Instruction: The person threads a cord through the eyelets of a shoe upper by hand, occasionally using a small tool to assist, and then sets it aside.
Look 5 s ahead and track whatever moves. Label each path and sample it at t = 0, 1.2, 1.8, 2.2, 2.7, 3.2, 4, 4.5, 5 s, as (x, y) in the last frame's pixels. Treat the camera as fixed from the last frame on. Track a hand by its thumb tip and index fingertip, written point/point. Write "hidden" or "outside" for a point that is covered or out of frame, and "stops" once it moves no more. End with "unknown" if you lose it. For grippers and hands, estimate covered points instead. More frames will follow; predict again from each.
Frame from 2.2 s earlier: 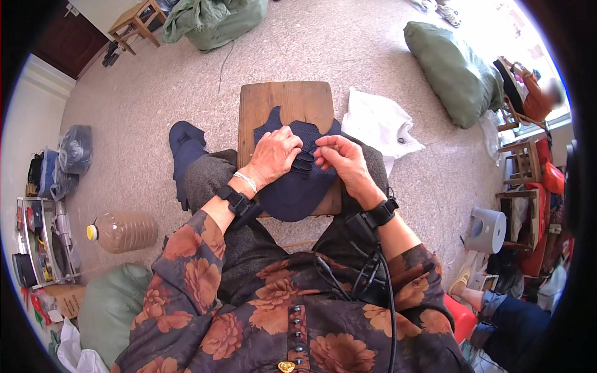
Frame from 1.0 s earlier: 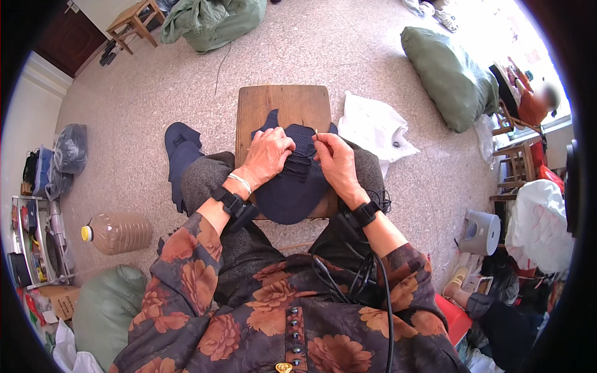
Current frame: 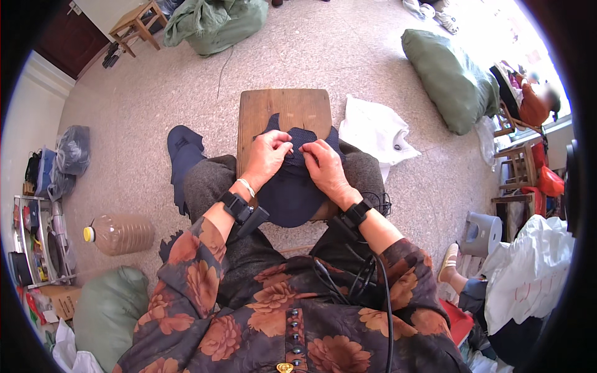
dark lacing cord: (295, 159) (312, 158) (314, 159) (314, 159) (313, 155) (312, 157) (304, 159) (301, 158) (307, 160)
left hand: (290, 141)/(291, 137) (302, 153)/(303, 137) (308, 165)/(309, 150) (307, 166)/(308, 148) (308, 164)/(309, 145) (304, 152)/(305, 151) (298, 149)/(298, 148) (289, 142)/(290, 140) (302, 152)/(299, 152)
right hand: (307, 152)/(307, 149) (321, 158)/(324, 156) (325, 158)/(327, 158) (325, 156)/(328, 157) (325, 153)/(322, 148) (323, 153)/(321, 152) (318, 153)/(320, 152) (316, 157)/(319, 155) (319, 158)/(323, 157)

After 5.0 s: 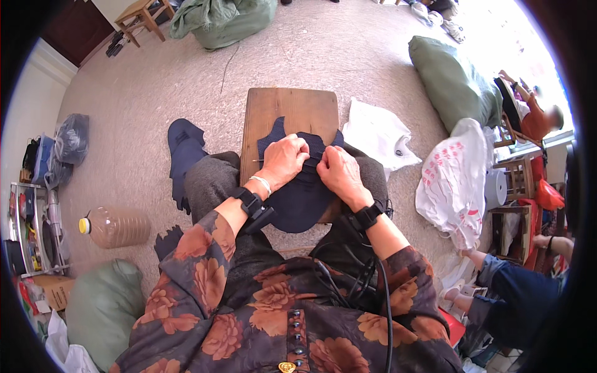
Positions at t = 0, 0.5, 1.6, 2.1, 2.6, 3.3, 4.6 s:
navy fabric shoe upper: (300, 183) (301, 182) (298, 177) (297, 181) (286, 178) (296, 177) (299, 175)
dark lacing cord: (311, 162) (311, 164) (302, 161) (301, 168) (284, 167) (297, 170) (302, 169)
left hand: (306, 154)/(303, 153) (309, 155)/(306, 155) (275, 131)/(279, 136) (288, 160)/(288, 158) (279, 169)/(277, 166) (279, 169)/(276, 165) (294, 169)/(290, 164)
right hand: (323, 161)/(327, 160) (325, 161)/(329, 161) (330, 157)/(328, 153) (327, 160)/(325, 157) (293, 170)/(289, 165) (321, 180)/(321, 176) (312, 184)/(313, 182)

